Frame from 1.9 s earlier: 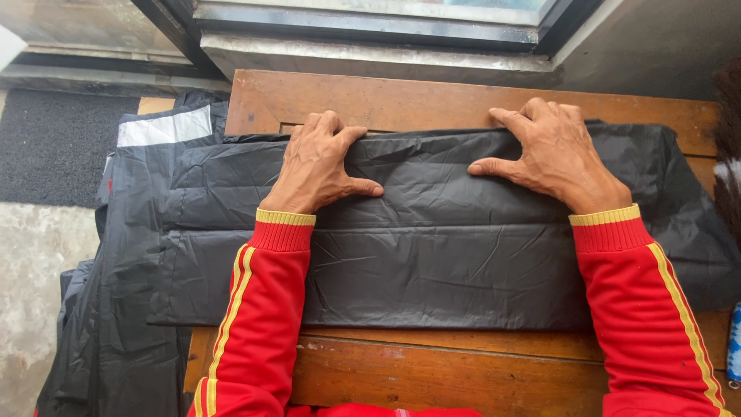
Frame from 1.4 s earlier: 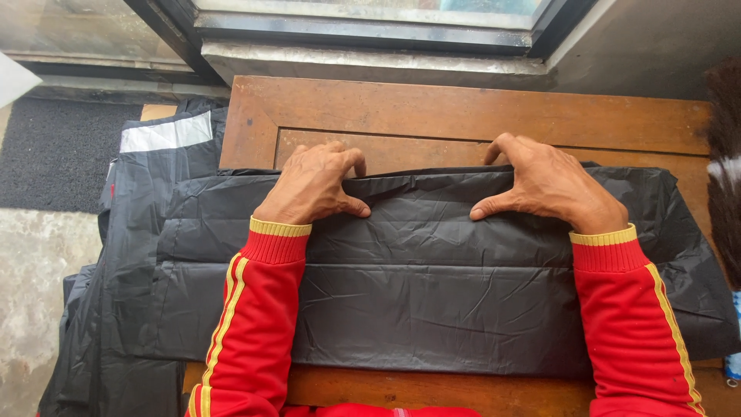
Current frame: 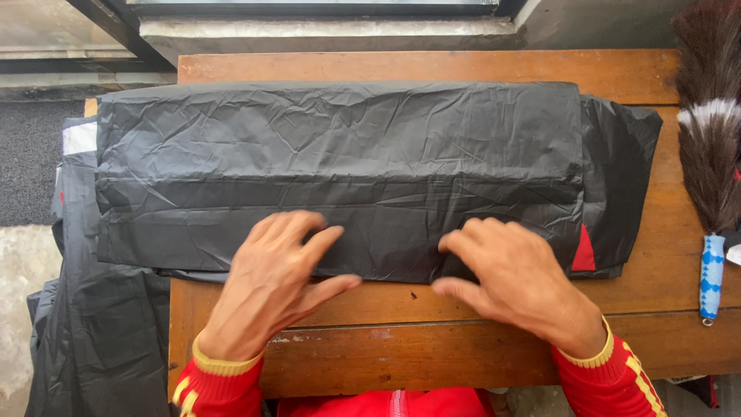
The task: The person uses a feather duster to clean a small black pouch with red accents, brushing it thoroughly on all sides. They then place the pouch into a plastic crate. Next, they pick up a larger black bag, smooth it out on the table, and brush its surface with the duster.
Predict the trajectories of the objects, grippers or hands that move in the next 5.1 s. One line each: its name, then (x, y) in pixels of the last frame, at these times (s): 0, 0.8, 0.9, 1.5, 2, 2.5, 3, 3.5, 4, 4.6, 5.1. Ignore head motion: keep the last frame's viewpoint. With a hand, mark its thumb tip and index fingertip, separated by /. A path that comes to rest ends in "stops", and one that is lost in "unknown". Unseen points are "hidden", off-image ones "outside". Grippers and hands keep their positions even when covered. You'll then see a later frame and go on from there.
left hand: (357, 279)/(335, 238) (469, 170)/(476, 122) (469, 170)/(475, 122) (449, 157)/(448, 110) (446, 157)/(447, 108) (452, 152)/(448, 106) (404, 131)/(392, 87) (369, 126)/(359, 86) (297, 119)/(281, 79) stops
right hand: (437, 284)/(448, 248) (520, 143)/(559, 101) (520, 140)/(563, 97) (525, 141)/(554, 95) (397, 145)/(426, 89) (504, 102)/(540, 64) (461, 107)/(509, 55) (375, 108)/(410, 72) (398, 104)/(433, 61) (237, 141)/(268, 83) (391, 95)/(445, 60)

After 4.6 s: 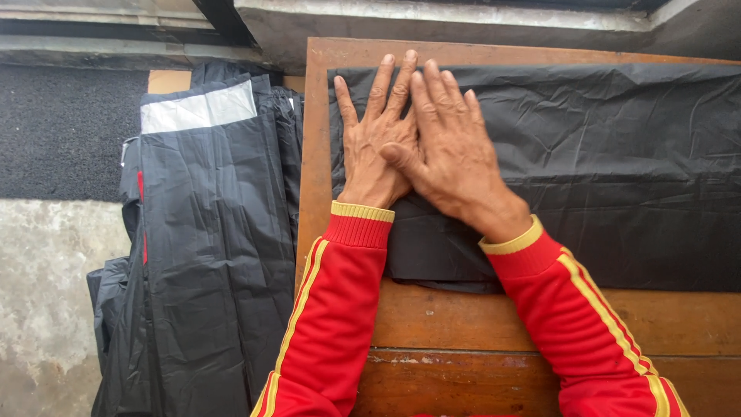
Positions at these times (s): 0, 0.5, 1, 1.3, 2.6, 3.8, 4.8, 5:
left hand: (443, 120)/(435, 67) (442, 118)/(439, 69) (442, 117)/(439, 70) (444, 115)/(439, 70) (437, 118)/(437, 70) (490, 120)/(467, 66) (444, 105)/(412, 64) (438, 106)/(412, 62)
right hand: (391, 145)/(421, 76) (569, 101)/(629, 61) (430, 248)/(470, 176) (615, 236)/(694, 207) (428, 121)/(462, 55) (450, 103)/(470, 55) (436, 121)/(468, 62) (474, 108)/(519, 49)

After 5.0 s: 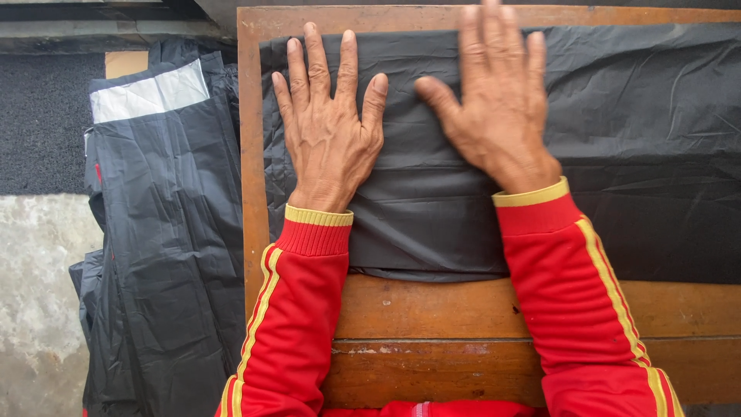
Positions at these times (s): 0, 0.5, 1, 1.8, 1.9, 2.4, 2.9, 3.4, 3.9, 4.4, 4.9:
left hand: (381, 82)/(347, 33) (365, 81)/(346, 32) (364, 81)/(341, 33) (370, 82)/(342, 34) (371, 83)/(343, 33) (371, 84)/(343, 32) (446, 115)/(432, 52) (406, 86)/(354, 31) (372, 83)/(323, 22) (506, 70)/(481, 4) (498, 95)/(482, 42)
right hand: (420, 83)/(468, 10) (457, 62)/(516, 1) (380, 235)/(395, 221) (379, 166)/(403, 91) (413, 142)/(449, 63) (489, 85)/(546, 16) (447, 103)/(472, 39) (441, 104)/(469, 39) (441, 102)/(472, 35) (417, 97)/(452, 34) (568, 75)/(626, 20)

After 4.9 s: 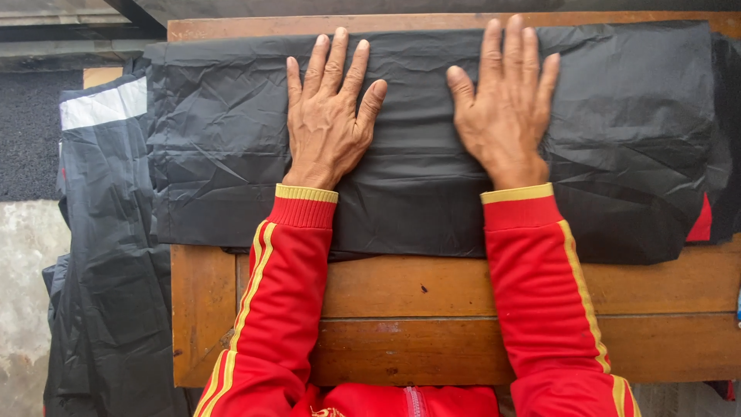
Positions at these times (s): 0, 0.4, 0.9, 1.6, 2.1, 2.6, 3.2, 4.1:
feather duster with blue handle: hidden hidden outside outside outside outside outside (592, 108)
left hand: (381, 88)/(365, 44) (402, 98)/(384, 43) (470, 94)/(468, 45) (480, 108)/(481, 58) outside outside (651, 229)/(690, 198) (391, 142)/(375, 95)
right hand: (447, 72)/(490, 23) (461, 68)/(511, 22) (474, 76)/(509, 22) (606, 61)/(656, 27) outside outside outside (576, 230)/(587, 182)

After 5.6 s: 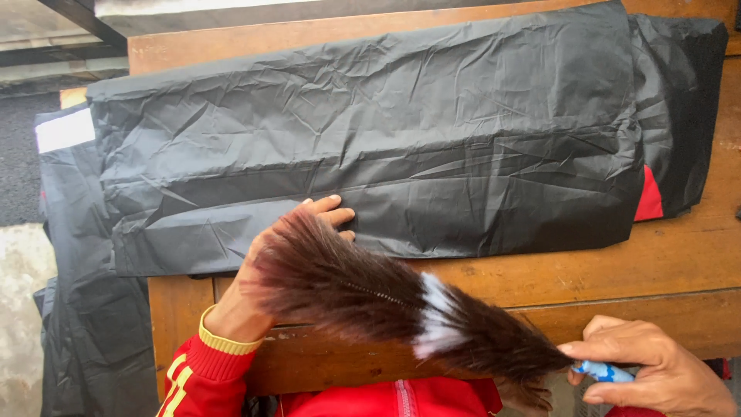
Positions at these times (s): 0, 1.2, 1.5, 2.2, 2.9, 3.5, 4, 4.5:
folded black bag with red patch: (411, 145) (395, 126) (408, 127) (408, 118) (400, 144) stops
feather duster with blue handle: (469, 328) (386, 239) (400, 240) (525, 227) (565, 223) (705, 273) (459, 193) (628, 237)
left hand: (323, 225)/(347, 206) (364, 217)/(326, 223) (354, 212)/(317, 212) (362, 210)/(341, 211) (380, 234)/(378, 165) (336, 264)/(356, 236) (378, 236)/(372, 190) (367, 236)/(359, 186)
right hand: (586, 396)/(562, 348) (378, 270)/(365, 241) (390, 261)/(378, 230) (521, 300)/(541, 259) (579, 325)/(595, 281) (654, 392)/(695, 362) (464, 354)/(476, 300) (610, 368)/(622, 317)

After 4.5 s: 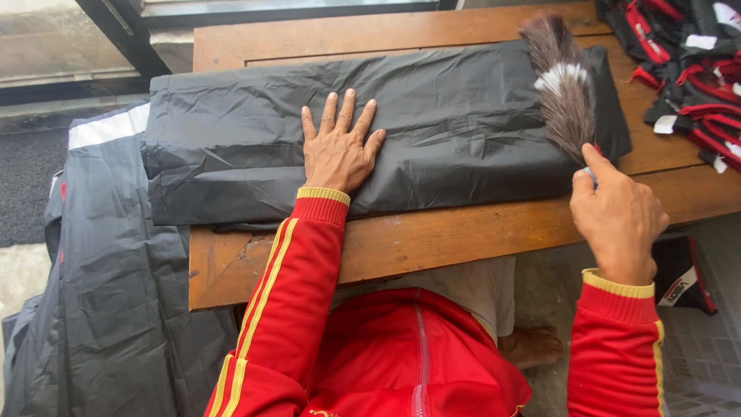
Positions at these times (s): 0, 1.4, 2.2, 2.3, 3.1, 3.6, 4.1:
folded black bag with red patch: (388, 133) (388, 133) (388, 133) (388, 133) (388, 133) (388, 133) (335, 142)
feather duster with blue handle: (567, 104) (567, 75) (568, 67) (570, 67) (487, 14) (426, 51) (364, 56)
left hand: (383, 134)/(373, 103) (381, 134)/(366, 103) (383, 129)/(371, 96) (384, 128)/(372, 95) (368, 92)/(361, 87) (385, 94)/(358, 65) (377, 108)/(361, 66)
right hand: (583, 179)/(581, 151) (566, 152)/(577, 129) (566, 148)/(580, 124) (568, 147)/(582, 123) (508, 95)/(510, 55) (452, 113)/(444, 86) (390, 117)/(385, 87)

